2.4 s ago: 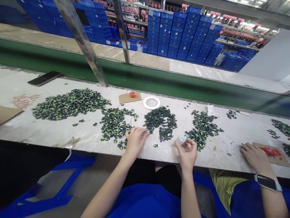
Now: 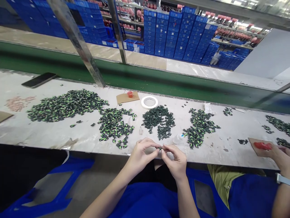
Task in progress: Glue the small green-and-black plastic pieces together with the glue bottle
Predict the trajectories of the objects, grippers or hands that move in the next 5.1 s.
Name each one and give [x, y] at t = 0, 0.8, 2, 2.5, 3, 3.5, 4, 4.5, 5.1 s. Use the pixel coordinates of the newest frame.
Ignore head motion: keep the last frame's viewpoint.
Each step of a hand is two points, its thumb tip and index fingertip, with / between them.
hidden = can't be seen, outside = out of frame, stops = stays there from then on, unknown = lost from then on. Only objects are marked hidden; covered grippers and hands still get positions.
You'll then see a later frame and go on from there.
glue bottle with blue nozzle: [179, 139] [179, 139] [179, 138] [186, 139] [177, 143] [169, 143] [170, 143] [170, 143] [180, 136]
green-and-black plastic piece: hidden hidden hidden [140, 123] [154, 142] stops
left hand: [159, 149]/[162, 148] [162, 150]/[165, 146] [130, 118]/[136, 118] [137, 123]/[140, 125] [152, 143]/[155, 141] [153, 142]/[154, 141] [153, 142]/[154, 142] [154, 142]/[154, 142] [149, 132]/[150, 132]
right hand: [162, 151]/[161, 146] [166, 150]/[168, 143] [174, 144]/[180, 137] [180, 142]/[185, 141] [177, 140]/[176, 145] [170, 139]/[171, 147] [171, 140]/[173, 148] [171, 139]/[173, 148] [174, 136]/[186, 136]

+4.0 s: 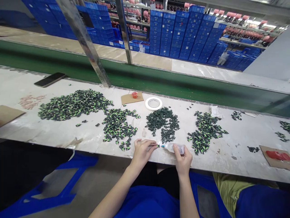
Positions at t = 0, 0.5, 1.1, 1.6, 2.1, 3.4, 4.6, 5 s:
glue bottle with blue nozzle: [174, 148] [174, 148] [184, 141] stops
green-and-black plastic piece: [158, 146] [158, 146] [158, 146] [158, 146] [157, 147] [164, 149] hidden hidden
left hand: [156, 145]/[157, 145] [157, 146]/[157, 145] [152, 135]/[154, 135] [159, 139]/[160, 141] [156, 147]/[157, 144] [164, 150]/[164, 147] [137, 130]/[141, 130] [141, 128]/[141, 131]
right hand: [175, 144]/[176, 153] [175, 144]/[177, 154] [178, 141]/[191, 141] [169, 145]/[165, 143] [166, 148]/[165, 145] [167, 150]/[165, 151] [199, 144]/[202, 141] [178, 142]/[184, 139]

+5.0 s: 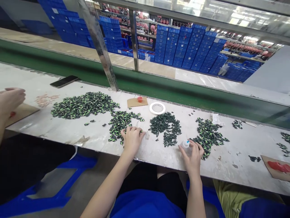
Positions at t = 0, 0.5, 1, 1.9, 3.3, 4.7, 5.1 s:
glue bottle with blue nozzle: [185, 146] [195, 152] [181, 151] [177, 152] [187, 146] [186, 144] [186, 144]
green-and-black plastic piece: hidden hidden [161, 149] [161, 150] [161, 149] [162, 150] [166, 153]
left hand: [144, 131]/[144, 134] [142, 130]/[145, 133] [160, 149]/[162, 147] [159, 149]/[160, 148] [156, 141]/[157, 141] [160, 149]/[163, 149] [164, 153]/[167, 152]
right hand: [180, 147]/[185, 144] [193, 152]/[193, 150] [179, 148]/[178, 151] [174, 149]/[174, 152] [181, 146]/[190, 146] [164, 151]/[163, 150] [168, 155]/[167, 153]

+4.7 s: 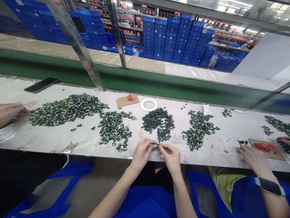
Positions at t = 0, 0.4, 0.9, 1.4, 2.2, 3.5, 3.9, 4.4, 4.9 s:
glue bottle with blue nozzle: [179, 136] [179, 136] [179, 136] [179, 136] [179, 136] [172, 144] stops
green-and-black plastic piece: [157, 145] [160, 147] [161, 150] [162, 152] hidden hidden hidden hidden hidden
small dark green plastic piece: [159, 144] [161, 146] [162, 149] [163, 151] hidden hidden hidden hidden hidden
left hand: [154, 144]/[157, 144] [158, 147]/[161, 146] [160, 151]/[162, 149] [161, 153]/[163, 151] [133, 135]/[133, 135] [155, 146]/[156, 144] stops
right hand: [159, 146]/[157, 145] [162, 149]/[161, 148] [162, 152]/[164, 145] [162, 153]/[170, 149] [183, 141]/[191, 137] [171, 140]/[170, 144] stops

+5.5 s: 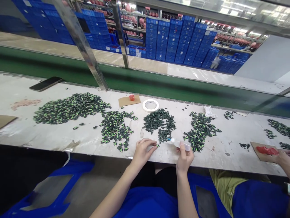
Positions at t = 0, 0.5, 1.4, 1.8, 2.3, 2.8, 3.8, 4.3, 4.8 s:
glue bottle with blue nozzle: [182, 144] [181, 138] [181, 136] stops
green-and-black plastic piece: [158, 145] [158, 145] [158, 146] [159, 145] [162, 148] [165, 151] [168, 154] hidden hidden
small dark green plastic piece: hidden hidden [165, 142] [161, 144] [163, 147] [166, 151] [169, 154] hidden hidden
left hand: [156, 145]/[157, 144] [161, 140]/[162, 144] [156, 147]/[158, 144] [156, 145]/[160, 144] [160, 148]/[163, 147] [163, 153]/[165, 151] [165, 155]/[170, 154] unknown
right hand: [181, 142]/[180, 145] [176, 137]/[185, 137] [163, 144]/[163, 142] [162, 145]/[160, 144] [164, 149]/[163, 147] [165, 153]/[169, 147] [169, 157]/[171, 150] unknown

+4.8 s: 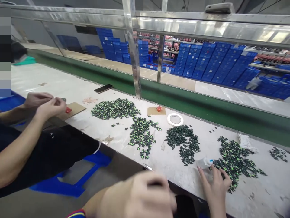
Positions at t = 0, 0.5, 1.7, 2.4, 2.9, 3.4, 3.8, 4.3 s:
glue bottle with blue nozzle: [205, 163] [208, 169] [197, 175] [194, 173] [194, 173] [195, 173] [205, 168] [205, 166]
left hand: [164, 177]/[170, 174] [162, 129]/[160, 131] [172, 167]/[176, 163] [172, 167]/[173, 163] [172, 167]/[173, 164] [172, 167]/[174, 163] [176, 162]/[179, 162] [179, 158]/[181, 160]
right hand: [199, 169]/[206, 163] [199, 168]/[207, 169] [195, 170]/[193, 175] [191, 168]/[190, 173] [192, 168]/[191, 173] [193, 169]/[192, 174] [201, 169]/[209, 170] [188, 168]/[187, 166]

